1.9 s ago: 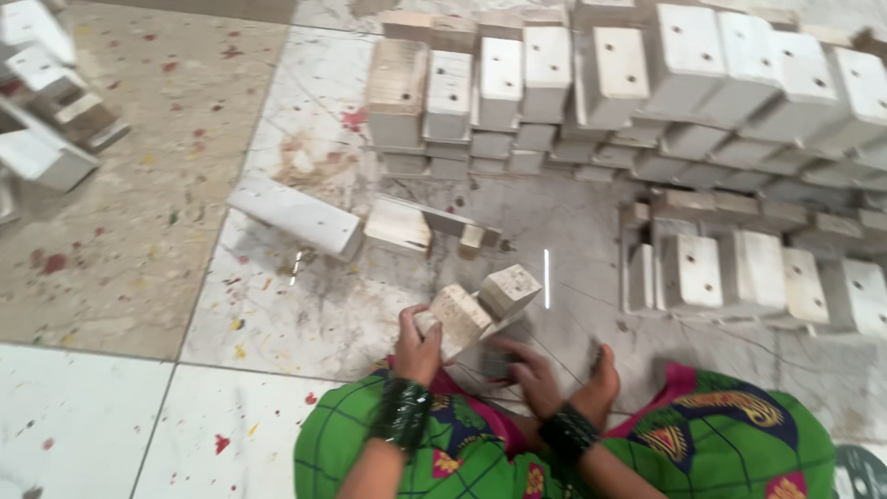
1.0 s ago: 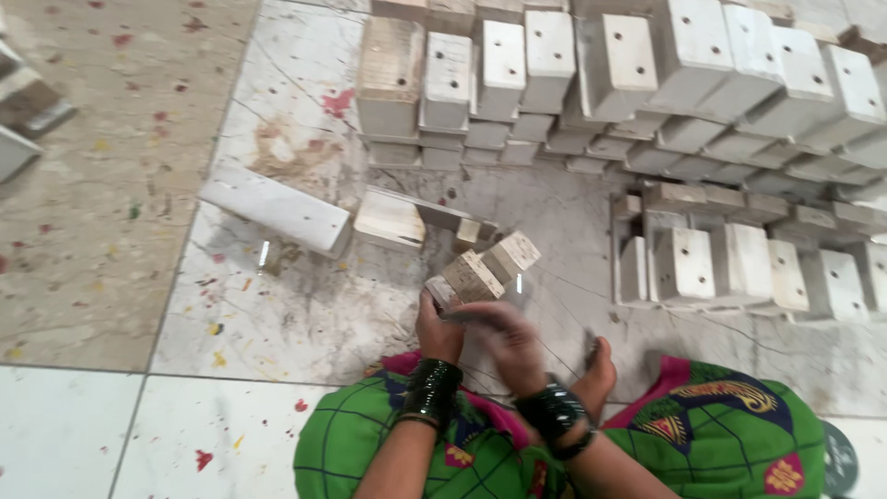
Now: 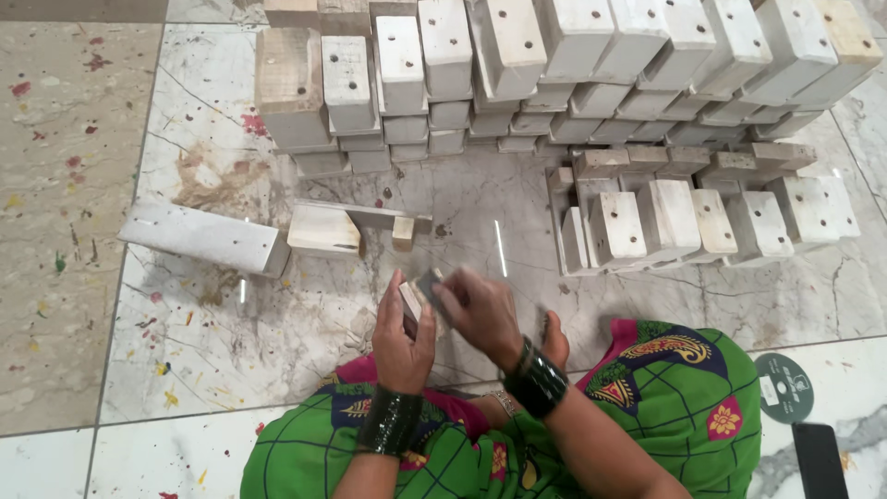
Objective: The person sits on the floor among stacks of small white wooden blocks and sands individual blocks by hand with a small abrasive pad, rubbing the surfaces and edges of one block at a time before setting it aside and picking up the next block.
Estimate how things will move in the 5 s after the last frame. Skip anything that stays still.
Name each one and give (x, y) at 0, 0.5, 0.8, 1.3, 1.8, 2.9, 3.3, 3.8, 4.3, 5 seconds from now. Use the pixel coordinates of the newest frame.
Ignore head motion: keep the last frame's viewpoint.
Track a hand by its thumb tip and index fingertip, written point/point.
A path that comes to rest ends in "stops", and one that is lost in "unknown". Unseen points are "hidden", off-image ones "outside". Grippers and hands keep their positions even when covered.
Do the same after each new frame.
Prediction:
wooden bracket with two blocks on a white base: (420, 299) (427, 310) (421, 303) (415, 309) (389, 324) (369, 295) (364, 295) (378, 285) stops
small gray abrasive pad: (431, 288) (435, 278) (436, 274) (456, 296) (425, 328) (391, 321) (382, 317) (378, 285) hidden hidden
left hand: (425, 307)/(395, 272) (416, 310)/(393, 277) (403, 305)/(391, 275) (395, 316)/(382, 278) (376, 332)/(370, 284) (338, 291)/(316, 268) (330, 294)/(306, 270) (352, 285)/(335, 257) (349, 284)/(343, 255) (333, 288)/(327, 259)
right hand: (437, 295)/(448, 296) (432, 274)/(443, 277) (439, 273)/(447, 277) (462, 287)/(462, 282) (421, 336)/(415, 322) (408, 315)/(386, 311) (401, 316)/(376, 309) (387, 285)/(374, 291) (393, 307)/(374, 320) (401, 355)/(390, 348)

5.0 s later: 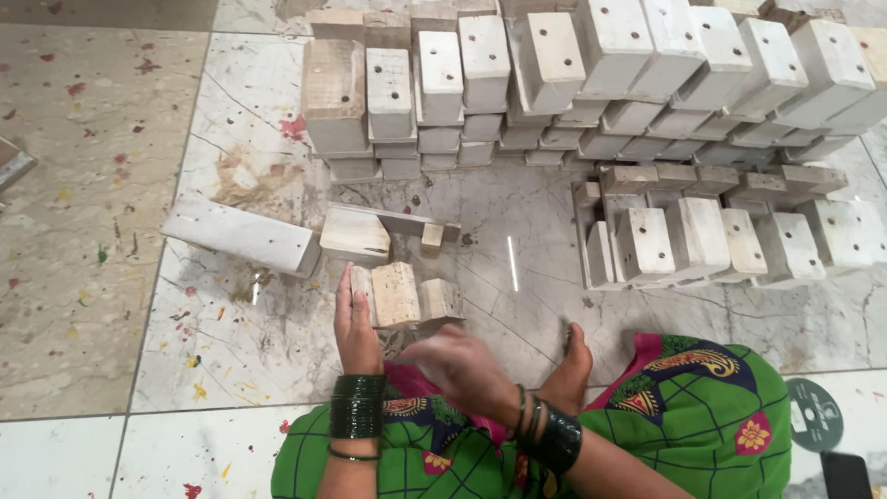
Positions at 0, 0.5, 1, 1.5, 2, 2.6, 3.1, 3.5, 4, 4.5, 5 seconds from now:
wooden bracket with two blocks on a white base: (403, 297) (400, 303) (398, 304) (396, 304) (394, 306) (393, 321) (434, 310) stops
small gray abrasive pad: hidden (439, 298) (465, 309) (466, 307) (457, 308) (470, 316) (515, 288) (471, 303) (493, 292) (498, 289) (474, 296)
left hand: (359, 290)/(353, 263) (363, 301)/(349, 270) (350, 303)/(332, 271) (346, 304)/(328, 272) (344, 305)/(325, 274) (340, 323)/(324, 294) (394, 321)/(390, 298) (396, 327)/(399, 303) stops
right hand: (423, 361)/(412, 353) (442, 299)/(449, 291) (458, 305)/(468, 302) (458, 306)/(468, 302) (451, 303)/(460, 300) (464, 303)/(472, 301) (517, 285)/(521, 273) (473, 308)/(468, 298) (500, 291)/(499, 283) (495, 291)/(487, 282) (483, 299)/(484, 293)

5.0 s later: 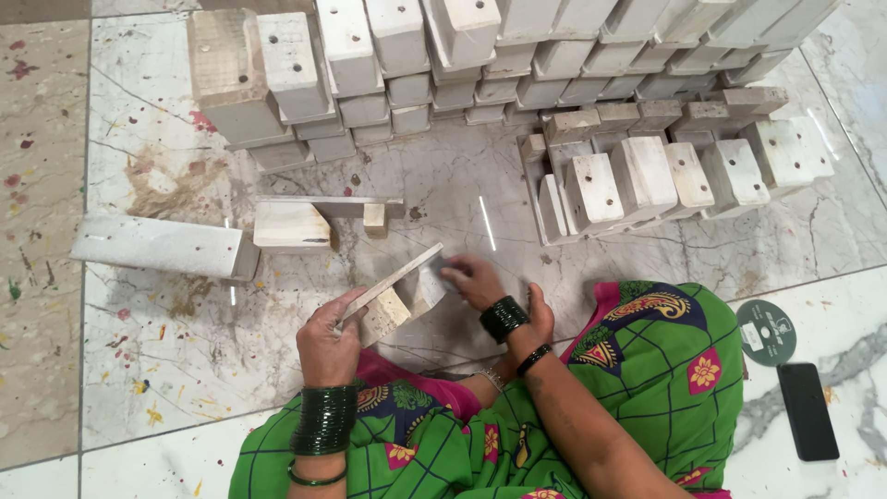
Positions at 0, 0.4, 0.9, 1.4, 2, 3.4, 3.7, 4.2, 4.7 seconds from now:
wooden bracket with two blocks on a white base: (395, 294) (391, 292) (381, 295) (384, 286) (378, 284) (386, 302) (385, 298) (377, 297) (377, 269)
small gray abrasive pad: (439, 268) (438, 264) (416, 293) (455, 264) (432, 259) (374, 287) (479, 282) (459, 280) (471, 251)
left hand: (357, 315)/(360, 289) (353, 313)/(353, 288) (343, 308)/(339, 286) (333, 287)/(325, 278) (365, 298)/(353, 286) (297, 300)/(308, 274) (313, 287)/(308, 268) (308, 293)/(302, 277) (344, 297)/(336, 272)
right hand: (448, 269)/(449, 262) (436, 266)/(435, 262) (423, 291)/(420, 286) (458, 258)/(464, 249) (438, 260)/(440, 249) (380, 291)/(380, 283) (474, 270)/(482, 262) (452, 271)/(448, 266) (475, 246)/(474, 236)

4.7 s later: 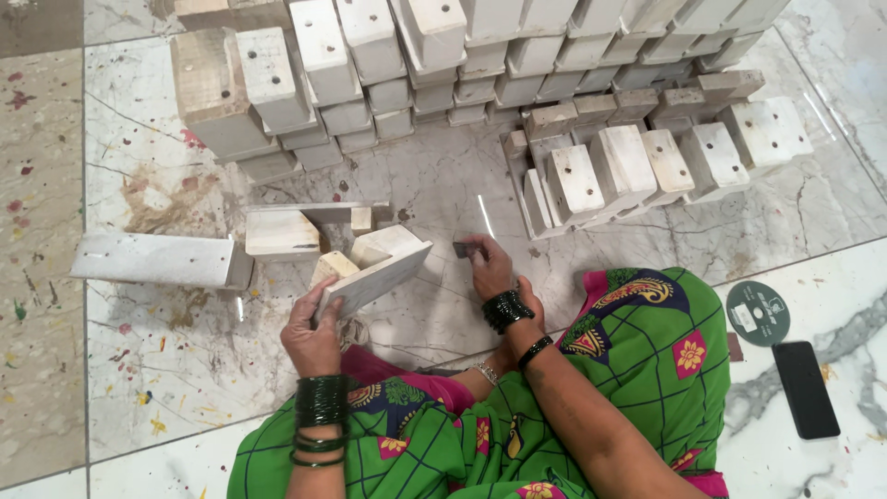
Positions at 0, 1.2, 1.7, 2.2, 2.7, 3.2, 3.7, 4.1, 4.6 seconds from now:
wooden bracket with two blocks on a white base: (370, 272) (381, 273) (379, 272) (378, 276) (389, 286) (387, 289) (396, 300) stops
small gray abrasive pad: (464, 249) (413, 274) (397, 282) (431, 269) (453, 283) (450, 280) (425, 263) (450, 259) (480, 258)
left hand: (340, 301)/(330, 277) (357, 304)/(356, 293) (354, 298)/(355, 296) (332, 296)/(348, 305) (332, 315)/(312, 278) (327, 323)/(302, 279) (342, 313)/(311, 279) (345, 303)/(330, 280) (337, 305)/(321, 281)
right hand: (468, 245)/(466, 235) (426, 279)/(414, 273) (419, 288)/(405, 283) (442, 268)/(428, 265) (460, 274)/(450, 269) (456, 280)/(446, 276) (431, 267)/(433, 239) (447, 259)/(448, 238) (469, 258)/(476, 252)

